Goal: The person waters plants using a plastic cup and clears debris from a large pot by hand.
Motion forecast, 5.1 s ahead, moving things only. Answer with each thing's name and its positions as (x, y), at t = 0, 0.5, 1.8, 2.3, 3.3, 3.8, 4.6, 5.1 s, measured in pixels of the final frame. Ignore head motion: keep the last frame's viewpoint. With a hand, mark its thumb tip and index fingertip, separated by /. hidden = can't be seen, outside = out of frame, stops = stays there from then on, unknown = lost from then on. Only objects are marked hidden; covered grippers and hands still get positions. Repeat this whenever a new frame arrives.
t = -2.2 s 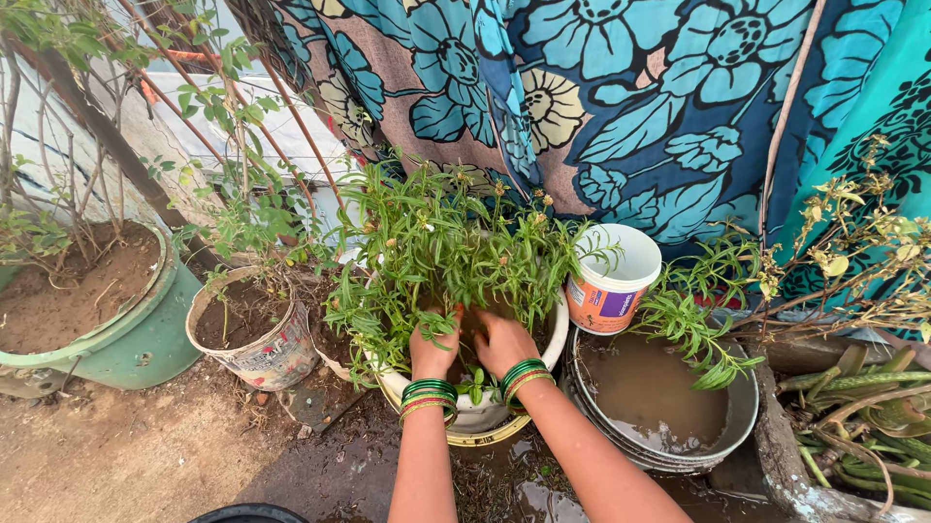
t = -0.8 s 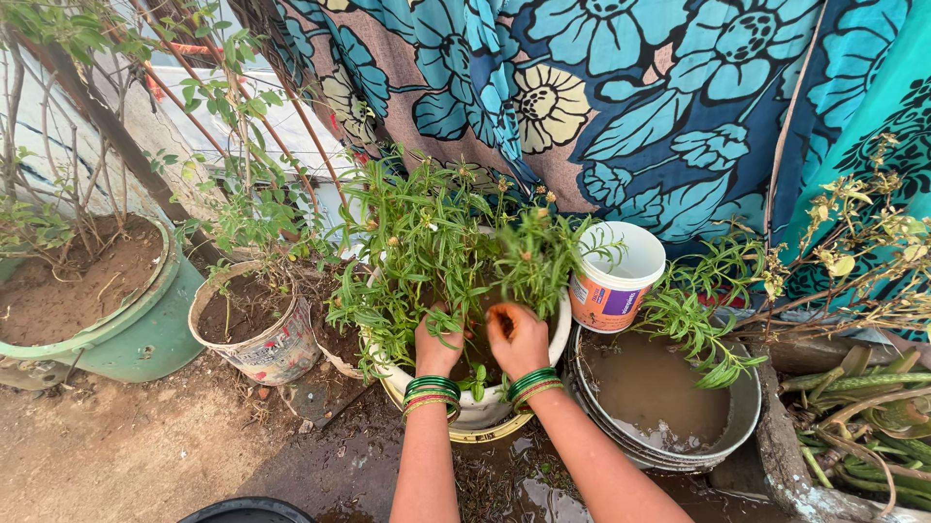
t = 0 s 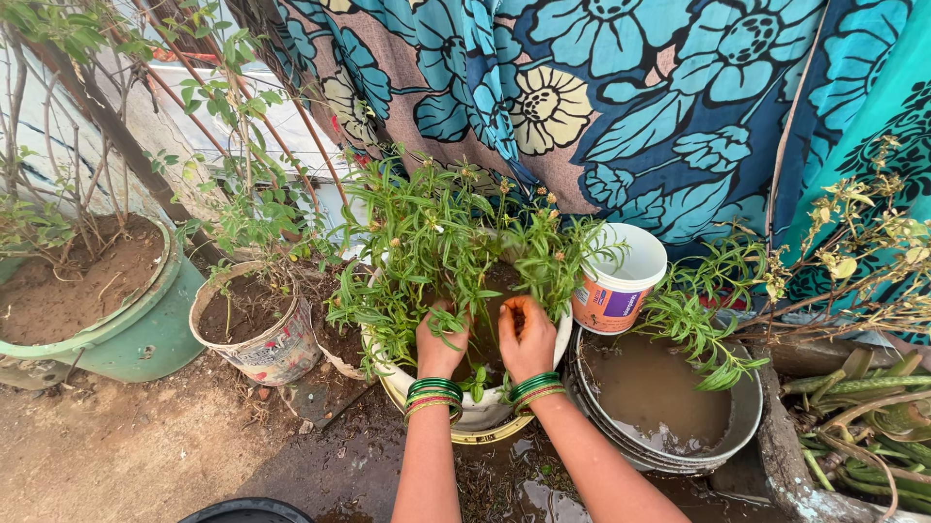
left hand: (465, 315)/(455, 310) (474, 312)/(461, 292) (429, 287)/(429, 268) (456, 283)/(453, 278) (450, 308)/(441, 310) (457, 301)/(466, 296) (455, 297)/(458, 283) (449, 293)/(452, 268)

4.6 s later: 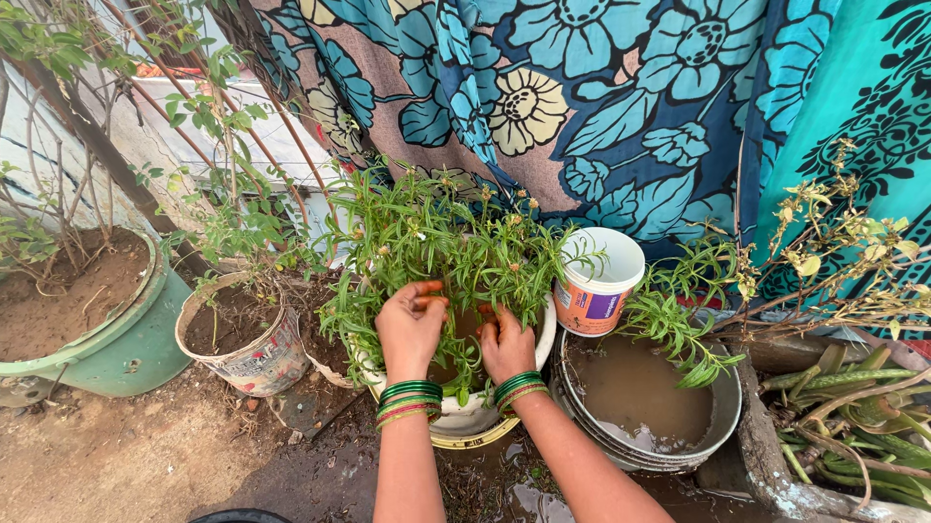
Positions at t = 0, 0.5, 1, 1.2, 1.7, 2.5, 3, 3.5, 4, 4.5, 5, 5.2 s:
left hand: (442, 300)/(445, 287) (436, 297)/(438, 272) (463, 300)/(449, 294) (457, 298)/(442, 292) (431, 342)/(423, 340) (485, 286)/(486, 272) (472, 318)/(476, 314) (469, 298)/(477, 296) (485, 302)/(481, 294) (477, 322)/(487, 311) (476, 326)/(479, 315) (488, 333)/(491, 322)
right hand: (490, 323)/(488, 308) (491, 323)/(491, 305) (490, 324)/(491, 305) (491, 324)/(491, 306) (490, 324)/(489, 307) (479, 325)/(490, 308) (487, 325)/(490, 322) (491, 323)/(490, 308) (505, 318)/(509, 299) stops

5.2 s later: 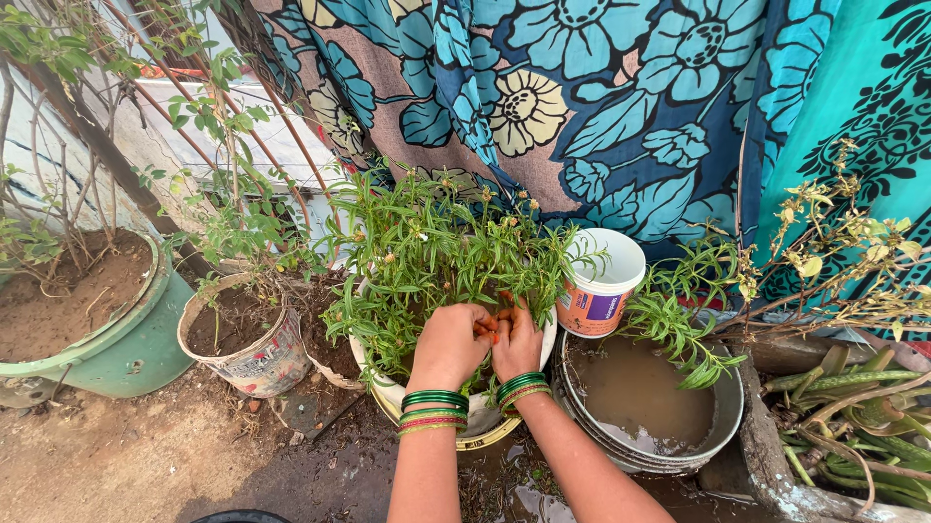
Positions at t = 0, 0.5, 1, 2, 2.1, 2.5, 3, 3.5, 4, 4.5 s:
leafy green plant stems: (448, 259) (451, 259) (449, 263) (439, 265) (438, 266) (439, 268) (433, 269) stops
left hand: (489, 334)/(492, 323) (451, 308)/(461, 284) (439, 361)/(437, 355) (464, 368)/(443, 362) (467, 368)/(443, 359) (474, 368)/(450, 366) (474, 378)/(457, 357) (481, 373)/(455, 329) (477, 362)/(457, 327) (475, 364)/(457, 328)
right hand: (504, 318)/(510, 297) (506, 318)/(506, 295) (501, 321)/(492, 322) (475, 320)/(470, 299) (478, 326)/(474, 309) (475, 331)/(468, 316) (475, 327)/(468, 313) (468, 288)/(462, 287) (505, 192)/(501, 186) (485, 214)/(491, 203)

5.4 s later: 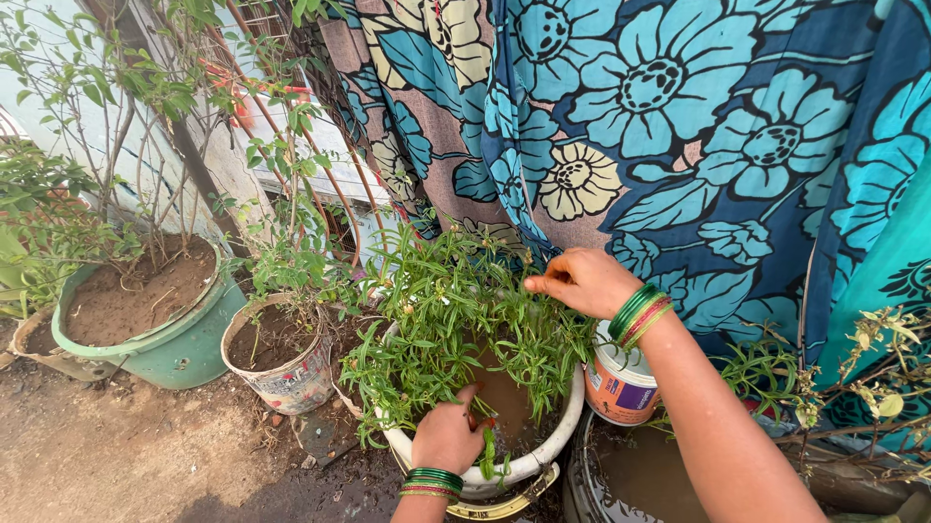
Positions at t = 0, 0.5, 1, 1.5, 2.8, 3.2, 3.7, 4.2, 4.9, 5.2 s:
right hand: (531, 284)/(556, 283) (540, 318)/(547, 304) (532, 312)/(540, 304) (531, 319)/(541, 326) (529, 314)/(516, 313) (522, 323)/(523, 314) (536, 308)/(544, 302) (540, 296)/(536, 304) (505, 300)/(490, 287) (491, 401)/(472, 401)

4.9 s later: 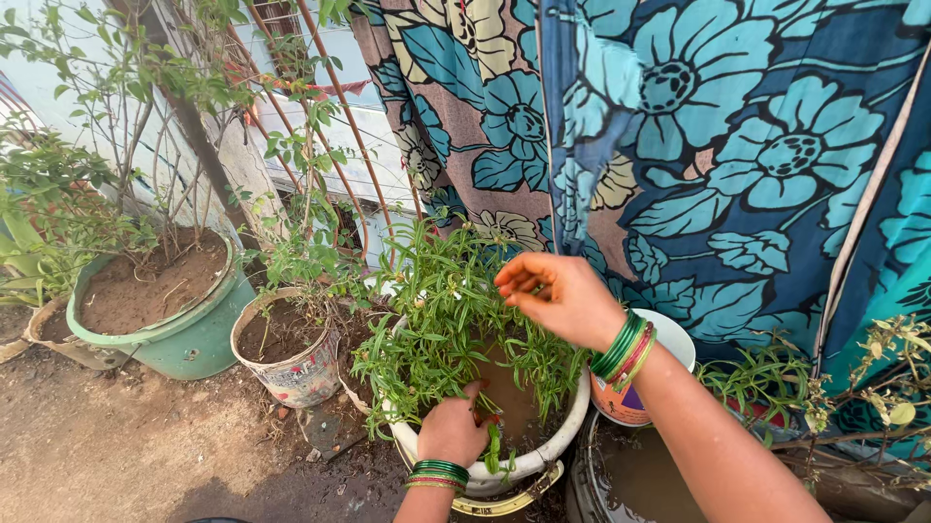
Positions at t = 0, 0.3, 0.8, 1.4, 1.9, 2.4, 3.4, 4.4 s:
right hand: (515, 297)/(501, 283) (498, 397)/(479, 396) (511, 348)/(501, 337) (539, 272)/(536, 263) (519, 302)/(513, 293) (534, 297)/(519, 283) (524, 226)/(511, 212) (523, 247)/(519, 237)

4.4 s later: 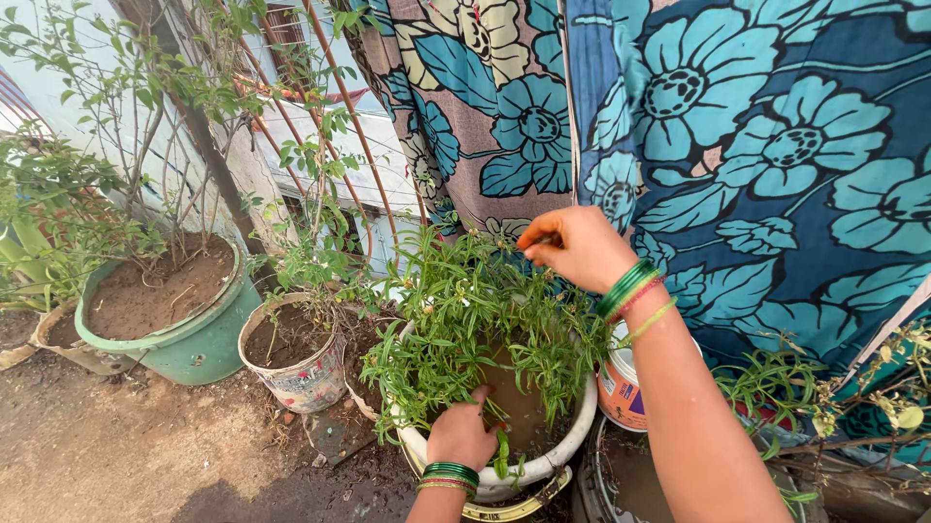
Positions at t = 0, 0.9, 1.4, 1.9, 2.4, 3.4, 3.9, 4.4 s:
right hand: (534, 255)/(529, 244) (525, 260)/(522, 252) (494, 257)/(478, 226) (475, 235)/(470, 226) (415, 331)/(389, 316) (583, 321)/(587, 310) (577, 302)/(575, 303) (528, 301)/(523, 286)

